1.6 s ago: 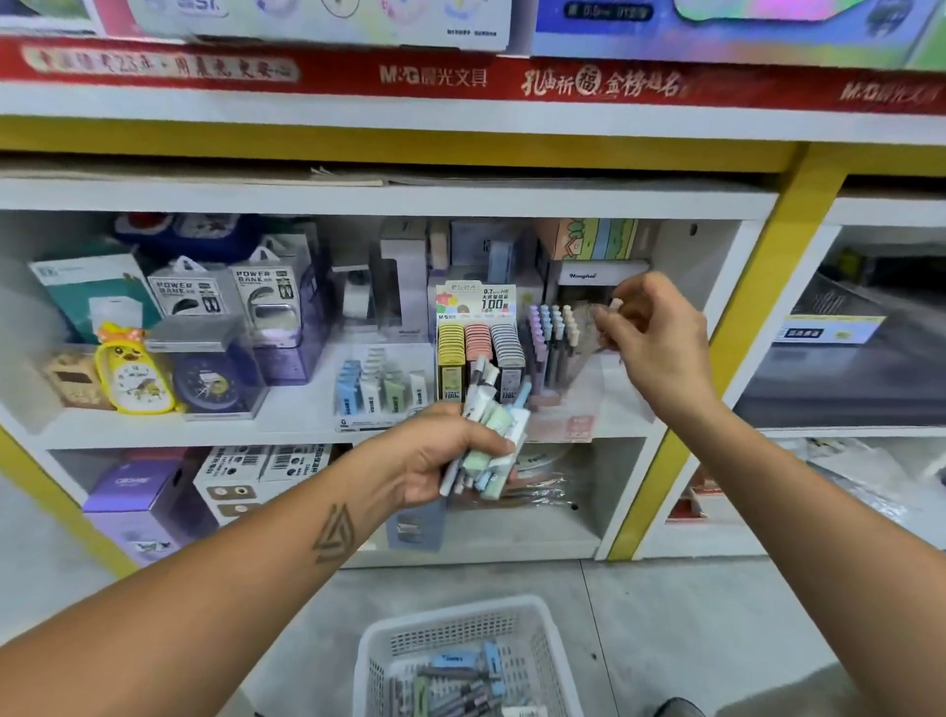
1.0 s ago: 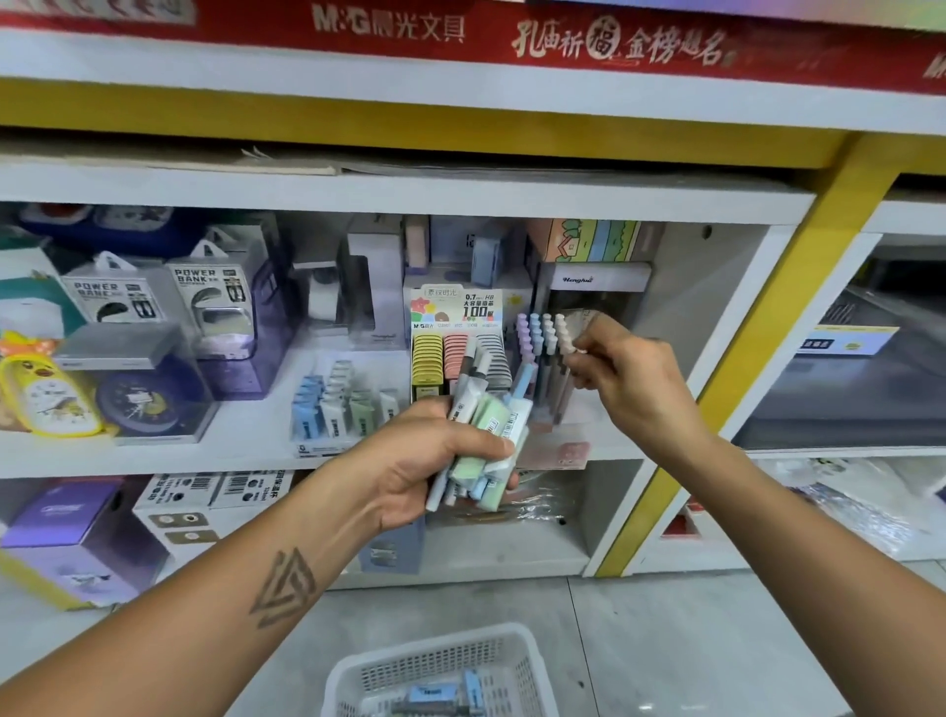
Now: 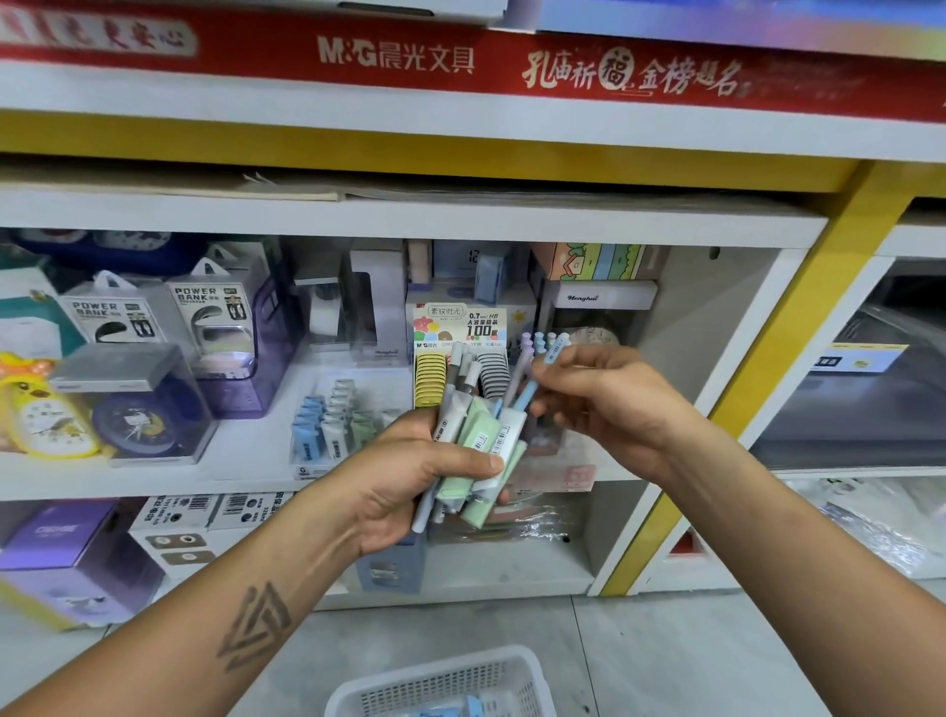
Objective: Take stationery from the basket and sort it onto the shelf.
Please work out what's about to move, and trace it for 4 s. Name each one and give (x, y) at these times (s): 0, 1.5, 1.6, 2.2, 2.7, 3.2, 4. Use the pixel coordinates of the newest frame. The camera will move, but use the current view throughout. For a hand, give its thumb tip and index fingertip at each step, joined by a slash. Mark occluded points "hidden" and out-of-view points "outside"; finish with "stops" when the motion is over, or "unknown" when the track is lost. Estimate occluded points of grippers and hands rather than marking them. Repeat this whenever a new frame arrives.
bunch of pens and erasers: (473, 448) (454, 438) (454, 439) (461, 443) (465, 460) (452, 448) (478, 444)
light blue pen: (532, 386) (548, 402) (548, 398) (539, 413) hidden hidden hidden
grayish beige pen: hidden (491, 380) (494, 381) (507, 381) (547, 389) (594, 381) (586, 395)
left hand: (497, 476)/(500, 439) (481, 467)/(481, 427) (482, 469)/(480, 427) (489, 477)/(493, 434) (490, 501)/(503, 467) (480, 488)/(487, 445) (504, 479)/(508, 442)
right hand: (531, 376)/(537, 380) (562, 370)/(559, 385) (565, 368)/(558, 376) (551, 373)/(545, 375) (563, 334)/(576, 333) (573, 382)/(572, 345) (606, 394)/(591, 387)

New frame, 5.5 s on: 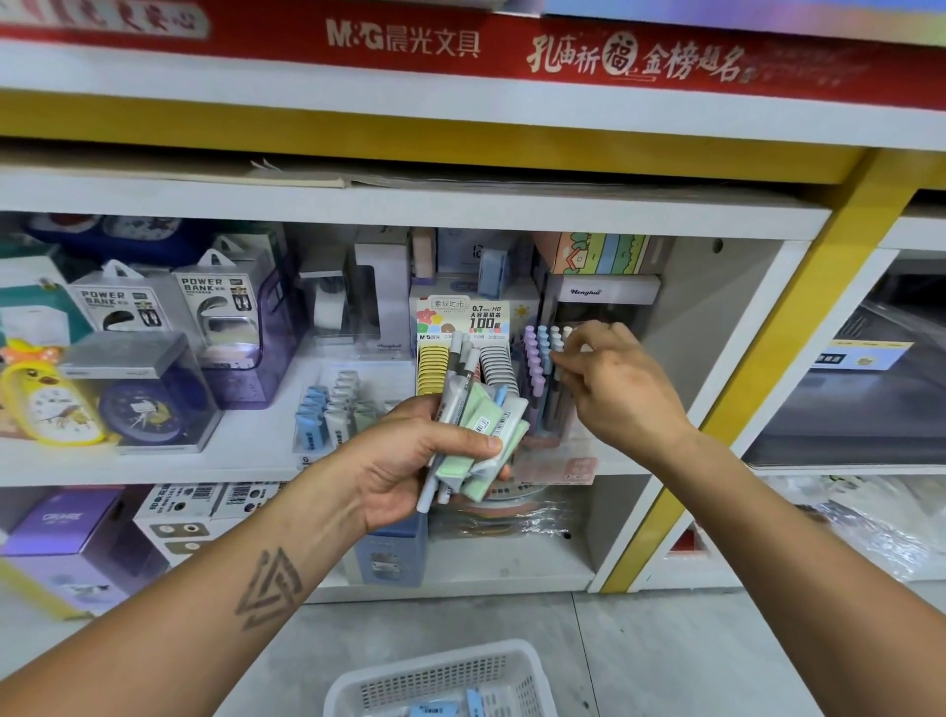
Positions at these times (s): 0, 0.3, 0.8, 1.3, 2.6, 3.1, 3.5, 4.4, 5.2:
bunch of pens and erasers: (470, 429) (474, 430) (474, 428) (484, 433) (512, 406) (520, 410) (535, 435) (482, 420) (518, 441)
grayish beige pen: (559, 396) (568, 394) (580, 373) (596, 346) (578, 372) hidden hidden hidden hidden
pale gray pen: hidden hidden hidden hidden (480, 419) (494, 412) (537, 386) (561, 397) hidden
left hand: (498, 459)/(504, 418) (501, 459)/(505, 419) (503, 457)/(508, 420) (510, 461)/(511, 423) (535, 432)/(542, 403) (545, 435)/(556, 406) (560, 465)/(562, 434) (503, 445)/(514, 428) (535, 475)/(549, 440)
right hand: (569, 362)/(556, 348) (577, 360)/(574, 346) (557, 369)/(562, 363) (616, 293)/(612, 282) (589, 334)/(592, 331) (570, 323)/(563, 331) (555, 321)/(559, 349) (566, 359)/(564, 357) (524, 347)/(528, 364)

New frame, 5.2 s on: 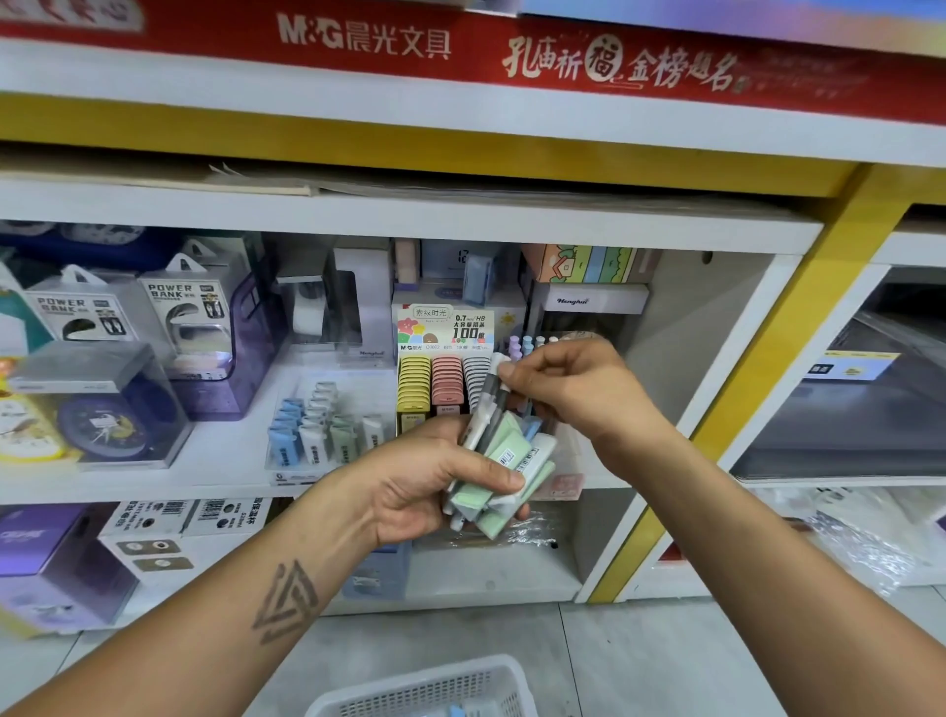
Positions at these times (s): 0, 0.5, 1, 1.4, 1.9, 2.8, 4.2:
bunch of pens and erasers: (500, 461) (467, 464) (466, 461) (490, 474) (476, 480) (489, 492) (459, 452)
cream pen: (483, 409) (563, 383) (545, 421) hidden hidden hidden hidden
off-white pen: hidden hidden (445, 425) (478, 428) (559, 364) (548, 429) hidden
off-white pen: hidden hidden hidden hidden (465, 430) (481, 439) (557, 439)
green eraser: hidden hidden hidden hidden (490, 513) (500, 529) (479, 476)
white eraser: hidden hidden hidden hidden hidden (517, 495) (481, 446)
green eraser: hidden hidden hidden hidden hidden (480, 490) (445, 452)
left hand: (517, 498)/(533, 460) (486, 494)/(498, 457) (485, 493)/(499, 455) (507, 509)/(530, 473) (491, 513)/(516, 477) (500, 531)/(522, 493) (473, 473)/(481, 416)
right hand: (507, 362)/(512, 379) (588, 320)/(586, 317) (551, 388)/(545, 390) (518, 358)/(518, 363) (604, 308)/(620, 304) (548, 392)/(544, 389) (571, 398)/(582, 401)

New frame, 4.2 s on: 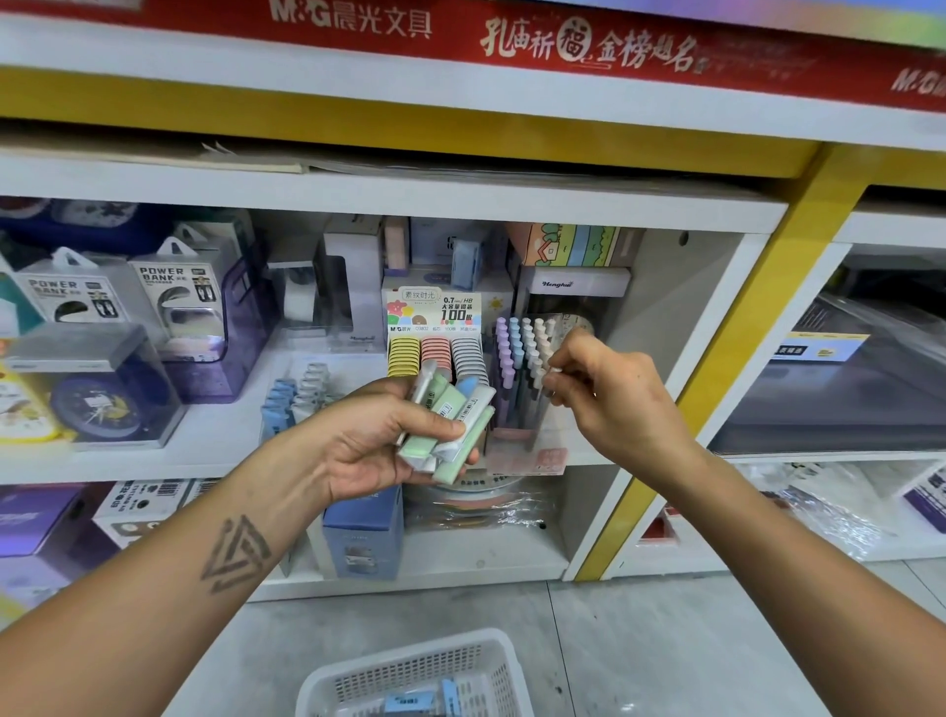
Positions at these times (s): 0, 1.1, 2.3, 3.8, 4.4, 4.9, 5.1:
bunch of pens and erasers: (446, 424) (417, 396) (193, 394) (257, 381) (294, 374) (265, 370) (261, 369)
green eraser: (466, 446) (474, 402) (355, 386) hidden hidden hidden hidden
white eraser: (467, 418) (437, 387) (220, 384) (286, 370) (372, 374) (354, 366) (357, 384)
green eraser: (433, 424) (412, 398) (190, 401) (260, 390) (304, 379) (280, 369) (278, 366)
left hand: (460, 442)/(467, 391) (445, 410)/(450, 383) (225, 406)/(233, 387) (290, 392)/(301, 370) (332, 372)/(330, 373) (278, 371)/(296, 364) (278, 373)/(296, 368)
right hand: (553, 373)/(563, 374) (474, 380)/(475, 366) (386, 380)/(378, 364) (277, 357)/(288, 374) (382, 367)/(374, 351) (371, 353)/(364, 343) (360, 362)/(356, 358)

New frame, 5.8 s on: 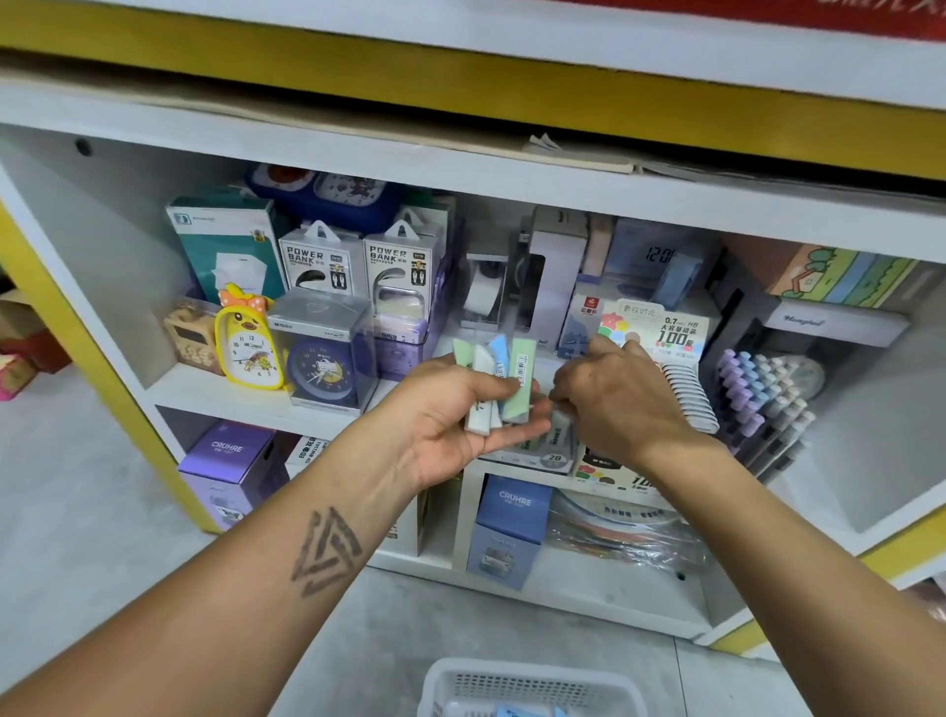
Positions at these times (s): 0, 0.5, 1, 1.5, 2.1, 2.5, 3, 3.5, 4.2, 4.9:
bunch of pens and erasers: (494, 380) (485, 381) (447, 374) (449, 371) (458, 382) (477, 385) (409, 380) (398, 375) (428, 380) (452, 394)
green eraser: (519, 378) (580, 336) (545, 372) (527, 363) (535, 399) hidden hidden hidden hidden hidden
blue eraser: (500, 359) (501, 386) (460, 374) (462, 370) (477, 380) (516, 394) (506, 341) (481, 376) hidden hidden
white eraser: hidden hidden hidden hidden hidden (480, 391) (417, 381) (411, 376) (443, 381) (541, 361)
green eraser: (463, 355) (458, 356) (417, 349) (418, 347) (427, 353) (464, 361) (400, 383) (384, 373) (413, 377) (452, 394)
left hand: (517, 399)/(523, 380) (516, 380)/(515, 380) (472, 373)/(471, 368) (472, 373)/(471, 369) (478, 395)/(479, 384) (518, 402)/(515, 383) (423, 360)/(436, 359) (413, 384)/(422, 374) (442, 395)/(439, 376) (467, 374)/(478, 377)
right hand: (566, 391)/(550, 391) (574, 336)/(562, 342) (559, 351)/(556, 340) (552, 331)/(545, 326) (559, 383)/(547, 390) (511, 351)/(504, 356) (527, 327)/(524, 318) (485, 359)/(484, 350) (474, 334)/(462, 336) (560, 334)/(557, 335)

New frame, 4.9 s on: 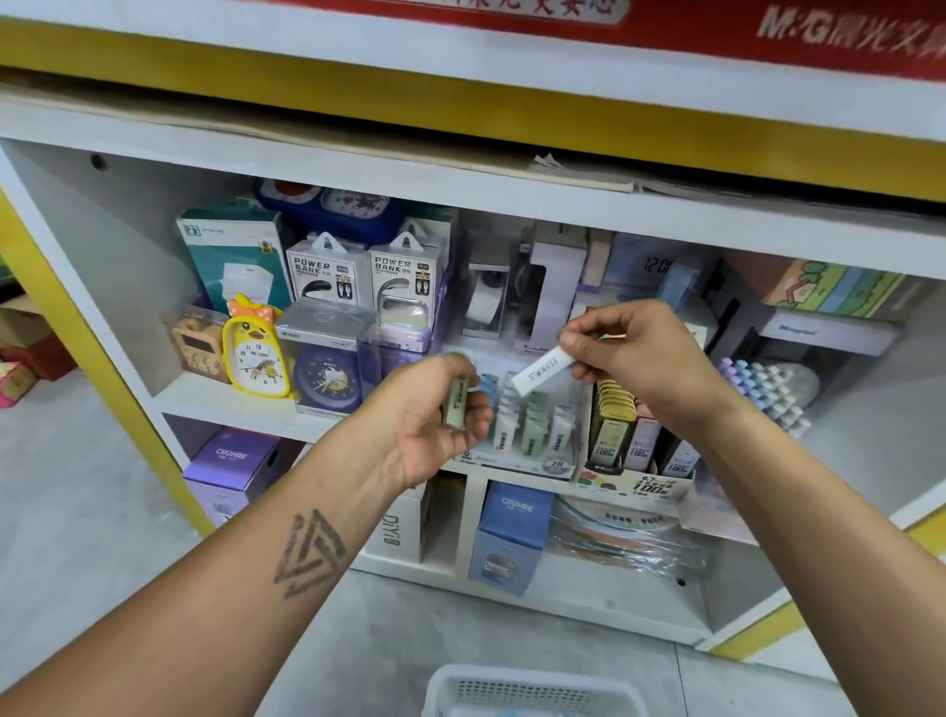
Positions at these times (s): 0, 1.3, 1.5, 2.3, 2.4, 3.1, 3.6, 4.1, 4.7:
bunch of pens and erasers: (458, 402) (486, 398) hidden hidden hidden hidden hidden hidden hidden
green eraser: (458, 402) (494, 396) (518, 381) (550, 356) (547, 367) hidden hidden hidden hidden
white eraser: hidden (474, 395) (477, 395) (457, 395) (457, 395) (468, 395) (514, 375) (564, 339) hidden
left hand: (473, 382)/(483, 385) (494, 407)/(511, 399) (516, 413)/(510, 388) (468, 394)/(477, 385) (469, 396)/(479, 390) (464, 407)/(483, 399) (515, 405)/(509, 376) (504, 404)/(510, 376) (518, 465)/(541, 406)
right hand: (563, 343)/(560, 344) (567, 389)/(554, 395) (521, 347)/(520, 364) (571, 345)/(557, 334) (563, 345)/(556, 346) (536, 380)/(532, 383) (517, 348)/(515, 359) (583, 326)/(574, 318) (564, 381)/(553, 383)

